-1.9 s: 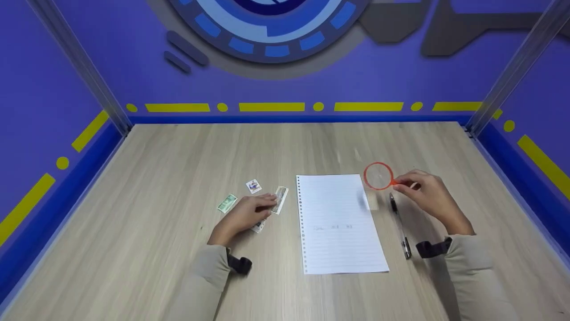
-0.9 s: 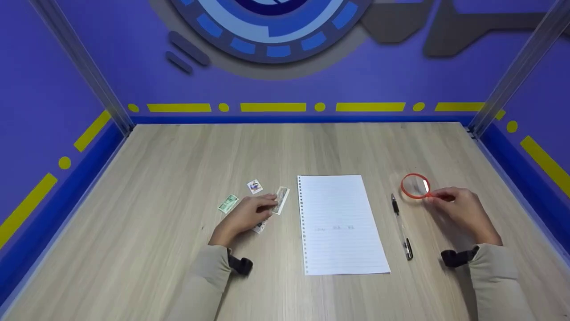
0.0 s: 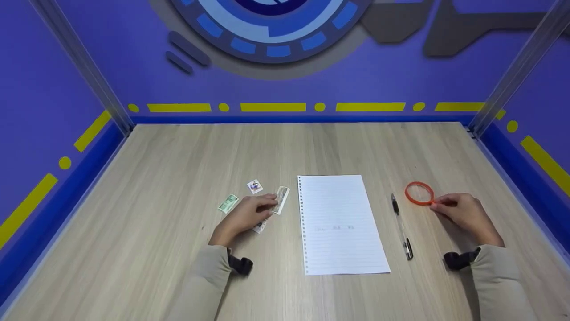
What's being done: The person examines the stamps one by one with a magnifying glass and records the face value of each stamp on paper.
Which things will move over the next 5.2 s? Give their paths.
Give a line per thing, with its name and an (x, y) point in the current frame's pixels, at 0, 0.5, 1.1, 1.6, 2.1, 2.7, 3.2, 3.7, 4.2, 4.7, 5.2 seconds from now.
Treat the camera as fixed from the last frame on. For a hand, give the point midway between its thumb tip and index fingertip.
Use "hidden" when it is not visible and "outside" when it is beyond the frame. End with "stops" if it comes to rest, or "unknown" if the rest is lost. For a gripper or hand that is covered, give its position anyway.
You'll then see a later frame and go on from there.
left hand: (278, 210) (279, 210) (278, 210) (279, 209) (283, 207) (300, 213) (316, 225) (317, 232) unknown
right hand: (433, 208) (434, 208) (435, 203) (429, 201) (420, 204) (410, 204) (401, 207) (397, 208) (395, 207) (395, 207) (396, 201)

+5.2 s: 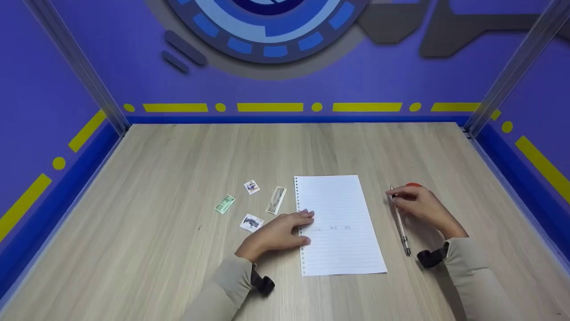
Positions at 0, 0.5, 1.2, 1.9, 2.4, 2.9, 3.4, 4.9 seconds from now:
clear pen with black cap: (400, 220) (400, 213) (413, 187) (393, 197) (388, 202) (391, 206) (395, 212) (394, 214)
right hand: (393, 201) (393, 192) (388, 194) (367, 213) (364, 221) (366, 224) (368, 226) (366, 229)

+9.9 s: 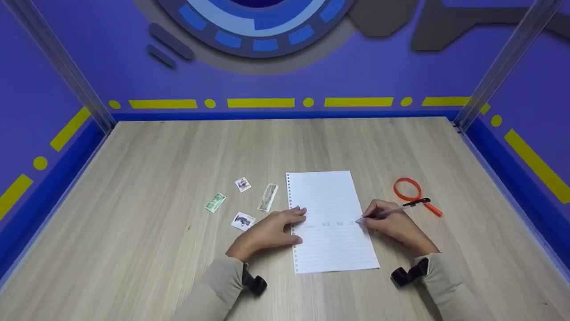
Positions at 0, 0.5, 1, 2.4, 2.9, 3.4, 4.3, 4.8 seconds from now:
clear pen with black cap: (393, 210) (393, 210) (394, 210) (394, 210) (394, 208) (394, 207) (406, 201) (410, 198)
right hand: (366, 224) (365, 224) (366, 224) (367, 225) (367, 222) (365, 219) (376, 208) (383, 201)

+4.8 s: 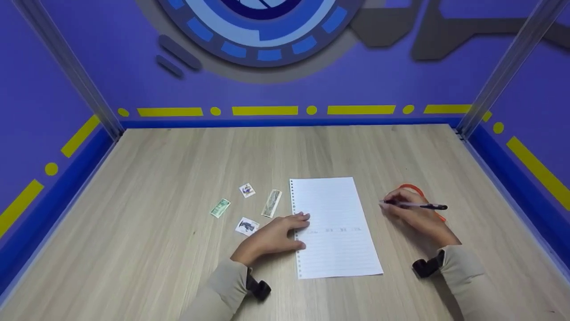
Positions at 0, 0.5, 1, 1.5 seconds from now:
clear pen with black cap: (413, 204) (407, 210) (402, 222) (391, 230)

